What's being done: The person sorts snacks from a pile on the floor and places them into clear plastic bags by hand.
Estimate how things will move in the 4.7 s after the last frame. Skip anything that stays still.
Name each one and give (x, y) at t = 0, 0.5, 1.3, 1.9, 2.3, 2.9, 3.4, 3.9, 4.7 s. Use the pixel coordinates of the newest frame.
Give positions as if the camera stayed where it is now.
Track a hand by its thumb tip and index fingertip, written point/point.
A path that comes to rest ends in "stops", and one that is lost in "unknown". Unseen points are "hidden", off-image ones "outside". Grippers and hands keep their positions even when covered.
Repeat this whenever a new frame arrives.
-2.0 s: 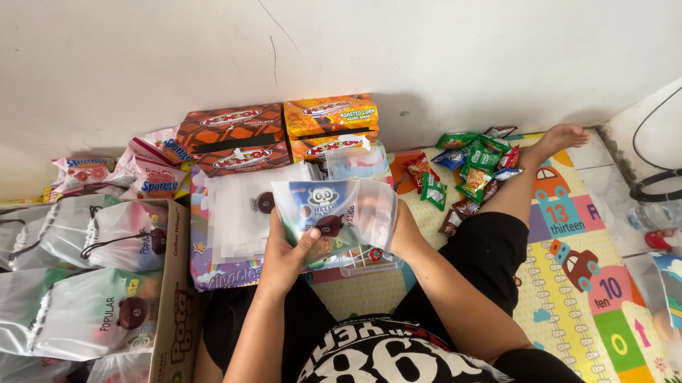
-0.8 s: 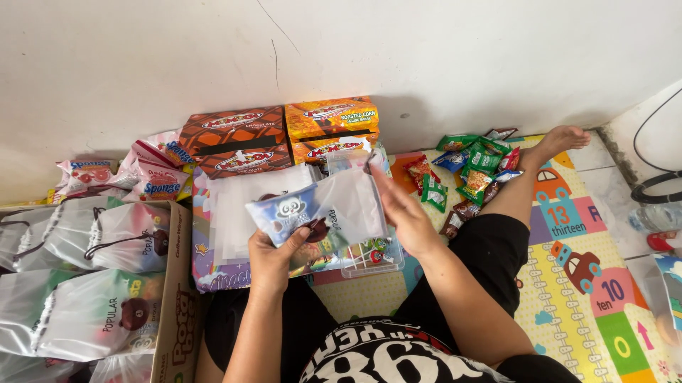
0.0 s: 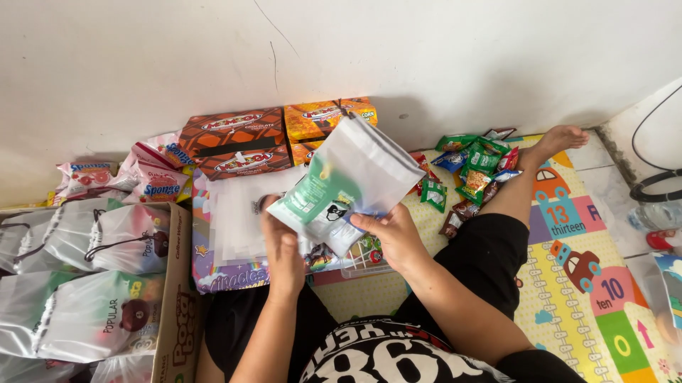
frosted drawstring bag with snacks: (346, 183) (338, 199) (332, 217) (317, 209) (322, 210) (287, 199) (283, 199) (286, 202) (296, 209)
small orange snack packet: hidden hidden hidden hidden hidden (360, 193) (387, 192) (396, 209) (403, 187)
left hand: (289, 235)/(278, 196) (319, 221)/(311, 207) (320, 232)/(311, 222) (311, 223)/(299, 216) (318, 226)/(308, 217) (267, 218)/(262, 208) (262, 216)/(259, 209) (266, 219)/(260, 211) (278, 221)/(271, 214)
right hand: (348, 219)/(355, 201) (353, 211)/(357, 200) (371, 212)/(379, 178) (375, 207)/(377, 206) (373, 201)/(377, 213) (357, 205)/(362, 191) (387, 180)/(386, 177) (391, 185)/(394, 179) (400, 183)/(405, 152)

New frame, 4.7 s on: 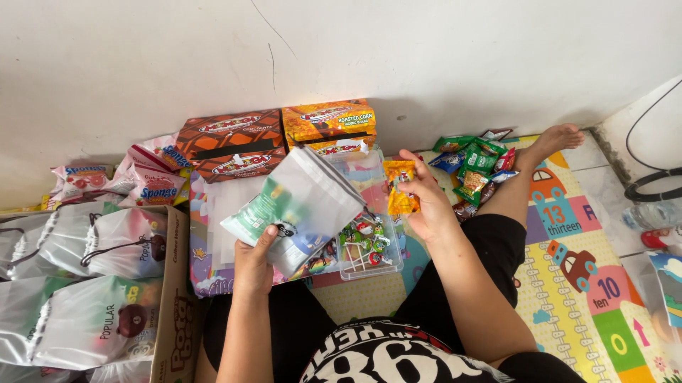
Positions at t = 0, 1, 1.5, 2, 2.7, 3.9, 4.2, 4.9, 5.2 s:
frosted drawstring bag with snacks: (294, 210) (320, 215) (320, 219) (324, 223) (326, 214) (341, 245) (305, 246) (323, 248) (328, 242)
small orange snack packet: (401, 187) (350, 223) (331, 235) (323, 243) (329, 238) hidden hidden hidden hidden
left hand: (276, 221)/(269, 214) (311, 220)/(295, 214) (311, 216)/(293, 212) (314, 216)/(298, 215) (327, 231)/(305, 213) (336, 253)/(330, 228) (312, 247)/(297, 226) (302, 235)/(298, 221) (317, 240)/(306, 223)
right hand: (398, 184)/(402, 152) (372, 206)/(354, 206) (357, 231)/(355, 223) (360, 252)/(358, 243) (364, 219)/(369, 224) (356, 249)/(348, 210) (370, 225)/(369, 217) (380, 218)/(370, 206) (425, 239)/(431, 224)

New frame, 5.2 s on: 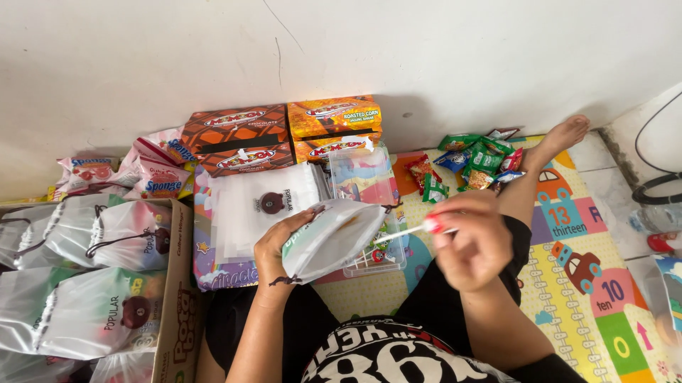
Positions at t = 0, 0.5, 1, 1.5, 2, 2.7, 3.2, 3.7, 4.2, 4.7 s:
frosted drawstring bag with snacks: (332, 238) (335, 220) (354, 231) (348, 212) (348, 233) (346, 237) (355, 225) (333, 197) (367, 204) (350, 222)
red lollipop: (428, 226) (352, 214) hidden hidden hidden hidden hidden hidden hidden hidden
left hand: (321, 236)/(311, 219) (346, 247)/(329, 224) (325, 230)/(319, 225) (355, 244)/(340, 233) (302, 226)/(308, 216) (281, 230)/(289, 219) (364, 255)/(344, 238) (336, 222)/(325, 217) (352, 234)/(313, 191) (353, 256)/(332, 233)
right hand: (431, 237)/(437, 222) (393, 218)/(407, 175) (379, 207)/(377, 205) (369, 215)/(370, 210) (406, 200)/(371, 197) (351, 229)/(356, 209) (365, 200)/(371, 193) (360, 231)/(385, 185) (370, 211)/(371, 194) (374, 215)/(373, 185)

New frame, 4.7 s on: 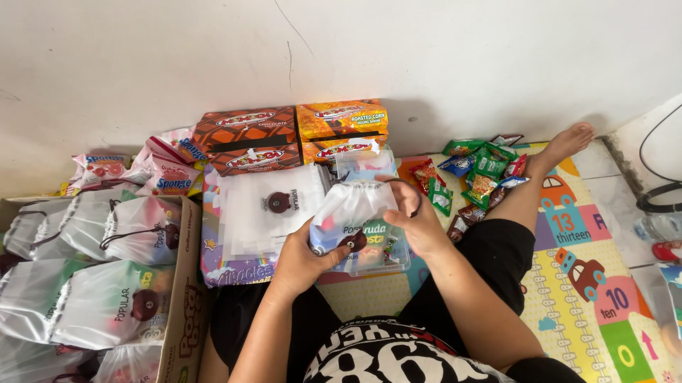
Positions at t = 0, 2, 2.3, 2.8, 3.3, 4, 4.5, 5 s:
blue Hello Panda packet: (515, 181) (515, 181) (515, 181) (504, 180) (495, 178) (368, 193) (376, 231) (367, 160)
right hand: (377, 214)/(377, 186) (406, 212)/(402, 205) (424, 210)/(426, 197) (490, 186)/(500, 175) (502, 177)/(506, 176) (397, 231)/(395, 221) (377, 243)/(375, 226) (376, 166)/(374, 147)

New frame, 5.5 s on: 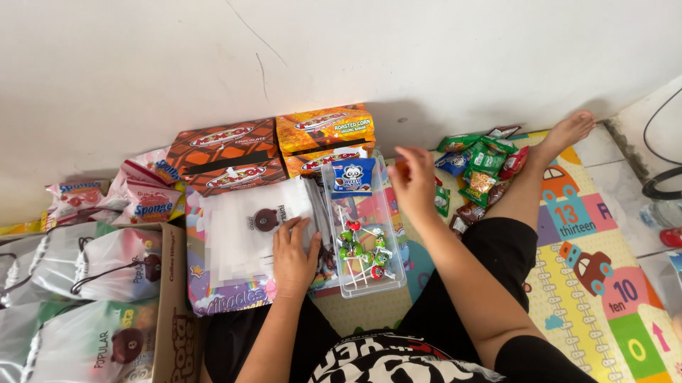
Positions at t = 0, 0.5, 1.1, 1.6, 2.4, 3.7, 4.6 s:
green Garuda Rosta packet: (441, 199) (426, 194) (424, 205) (375, 245) (373, 254) (349, 190) (349, 190)
left hand: (319, 233)/(307, 221) (314, 234)/(303, 223) (347, 236)/(338, 212) (382, 261)/(365, 224) (366, 264)/(367, 247) (311, 246)/(305, 230) (315, 251)/(310, 234)
right hand: (389, 165)/(397, 148) (422, 214)/(431, 183) (436, 210)/(433, 187) (386, 250)/(383, 216) (368, 267)/(368, 239) (367, 138)/(360, 120) (304, 129)/(317, 119)

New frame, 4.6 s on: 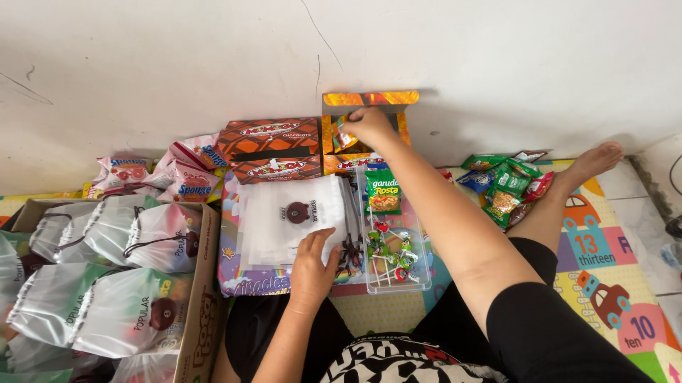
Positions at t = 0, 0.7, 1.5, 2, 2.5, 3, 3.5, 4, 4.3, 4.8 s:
small orange snack packet: (343, 133) (384, 231) (382, 256) (383, 207) (377, 202) (385, 206) stops
empty frosted bear-print drawstring bag: (294, 213) (294, 213) (294, 213) (294, 213) (294, 213) (297, 208) (321, 231) (338, 233) (318, 237) (359, 248)
left hand: (337, 248)/(334, 230) (372, 243)/(362, 219) (355, 245)/(364, 260) (334, 239)/(325, 224) (348, 224)/(334, 212) (332, 235)/(331, 225) (361, 250)/(360, 243) (339, 243)/(336, 251) (353, 256)/(349, 268) (334, 243)/(299, 222)
right hand: (337, 130)/(350, 122) (398, 234)/(401, 208) (390, 254)/(391, 257) (398, 210)/(398, 201) (392, 202)/(395, 198) (366, 214)/(364, 207) (354, 232)/(354, 231) (373, 229)/(374, 230) (366, 268)/(356, 252) (396, 241)/(376, 247)

